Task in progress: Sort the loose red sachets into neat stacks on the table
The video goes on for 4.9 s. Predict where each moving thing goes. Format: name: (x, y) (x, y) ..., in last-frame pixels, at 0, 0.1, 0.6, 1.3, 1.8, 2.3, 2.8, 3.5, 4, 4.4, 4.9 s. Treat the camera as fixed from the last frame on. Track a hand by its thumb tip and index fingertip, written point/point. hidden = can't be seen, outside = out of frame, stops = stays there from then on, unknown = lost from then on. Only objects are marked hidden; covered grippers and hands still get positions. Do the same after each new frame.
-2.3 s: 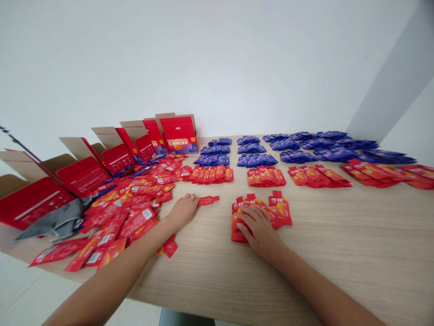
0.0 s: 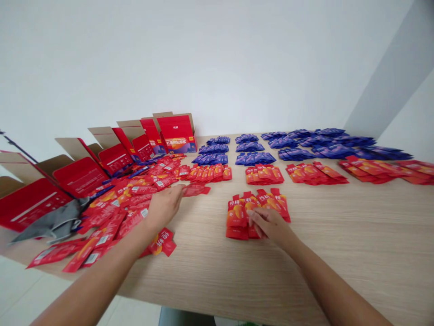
stack of red sachets: (258, 213) (258, 210) (254, 212) (253, 213) (249, 215) (247, 218) (241, 218) (238, 220) (251, 177) (244, 201) (248, 204)
red sachet: (194, 190) (223, 199) (237, 210) hidden hidden hidden hidden hidden hidden hidden hidden
left hand: (182, 193)/(184, 192) (210, 200)/(209, 204) (240, 208)/(240, 198) (241, 208)/(234, 206) (246, 209)/(243, 208) (251, 213)/(246, 206) (240, 216)/(240, 210) (244, 218)/(235, 203) (248, 190)/(233, 166) (243, 212)/(233, 185) (242, 218)/(242, 189)
right hand: (248, 209)/(253, 226) (251, 206)/(240, 225) (264, 202)/(266, 199) (259, 204)/(275, 194) (254, 208)/(265, 195) (251, 209)/(259, 193) (242, 217)/(254, 192) (239, 220)/(254, 192) (247, 192)/(277, 157) (244, 209)/(252, 190) (242, 210)/(250, 189)

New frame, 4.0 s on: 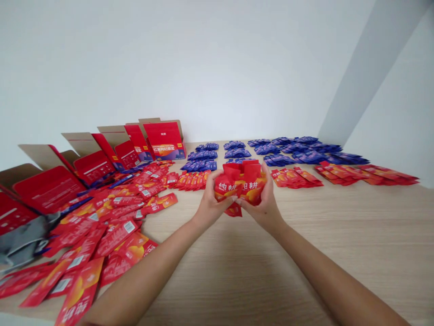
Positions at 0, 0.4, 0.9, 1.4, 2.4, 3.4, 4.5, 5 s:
stack of red sachets: (239, 185) (233, 208) (237, 210) (238, 211) (243, 208) (245, 206) outside outside
left hand: (237, 197)/(223, 174) (233, 219)/(223, 192) (232, 225)/(231, 195) (231, 228)/(234, 197) (243, 218)/(231, 197) (241, 217)/(232, 196) (433, 220)/(433, 207) outside/(425, 203)
right hand: (237, 199)/(263, 165) (234, 215)/(241, 196) (232, 217)/(239, 195) (233, 215)/(238, 199) (242, 202)/(246, 199) (242, 204)/(247, 195) (416, 205)/(428, 189) unknown

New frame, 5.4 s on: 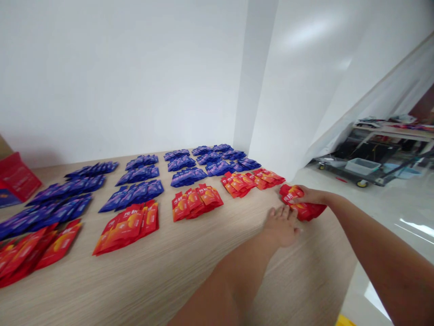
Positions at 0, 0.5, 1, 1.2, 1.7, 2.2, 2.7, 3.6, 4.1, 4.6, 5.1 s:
stack of red sachets: (299, 205) (300, 202) (292, 200) stops
left hand: (303, 228)/(295, 209) (301, 228)/(289, 207) (295, 223)/(285, 206) stops

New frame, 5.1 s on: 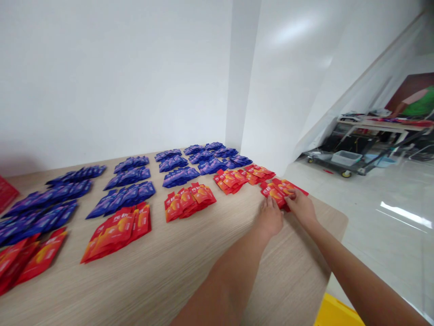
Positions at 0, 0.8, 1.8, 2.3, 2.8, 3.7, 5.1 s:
left hand: (283, 212)/(274, 199) (282, 212)/(274, 201) (282, 213)/(276, 202) (286, 216)/(284, 213) (284, 216)/(281, 208) (281, 213)/(278, 204) unknown
right hand: (287, 197)/(285, 192) (310, 189)/(306, 189) (282, 194)/(287, 199) (307, 190)/(305, 193) unknown

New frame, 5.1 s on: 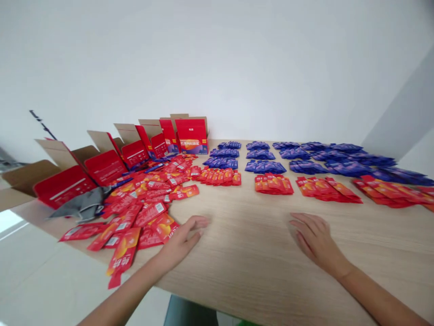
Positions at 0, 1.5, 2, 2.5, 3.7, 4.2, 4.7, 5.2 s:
red sachet: hidden hidden hidden hidden hidden hidden (173, 164) (221, 206)
blue sachet: hidden (188, 174) (188, 172) (206, 166) hidden hidden hidden hidden
left hand: (204, 232)/(208, 225) (189, 178)/(186, 172) (186, 168)/(185, 166) (213, 168)/(210, 169) (190, 172)/(188, 172) (194, 184)/(195, 182) (170, 161)/(173, 160) (209, 183)/(207, 188)
right hand: (299, 232)/(290, 224) (232, 213)/(221, 210) (231, 215)/(220, 212) (231, 214)/(220, 212) (231, 213)/(221, 212) (231, 213)/(222, 212) (232, 213)/(222, 212) (224, 210)/(221, 211)

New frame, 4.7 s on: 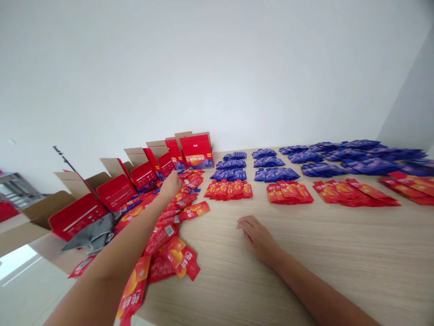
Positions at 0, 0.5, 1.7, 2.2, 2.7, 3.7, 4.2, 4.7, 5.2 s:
red sachet: (180, 182) (235, 224) (261, 240) (264, 250) (264, 250) (259, 241) (255, 231) stops
red sachet: (195, 211) (195, 211) (233, 235) (268, 227) (268, 235) (262, 239) (265, 230) stops
red sachet: (136, 285) (136, 285) (136, 285) (136, 285) (136, 285) (136, 285) (136, 287) (163, 247) (169, 241)
left hand: (178, 180)/(180, 177) (219, 199)/(217, 204) (221, 233)/(233, 224) (260, 223)/(261, 231) (289, 254)/(275, 266) (269, 250)/(258, 224) (147, 272)/(146, 248) (186, 256)/(180, 238) (192, 249)/(187, 230)
right hand: (248, 231)/(236, 230) (239, 229)/(235, 229) (264, 235)/(256, 234) (271, 223)/(270, 233) (271, 226)/(274, 237) (266, 237)/(257, 225) (255, 267)/(248, 241) (258, 260)/(251, 241) (266, 250)/(260, 235)

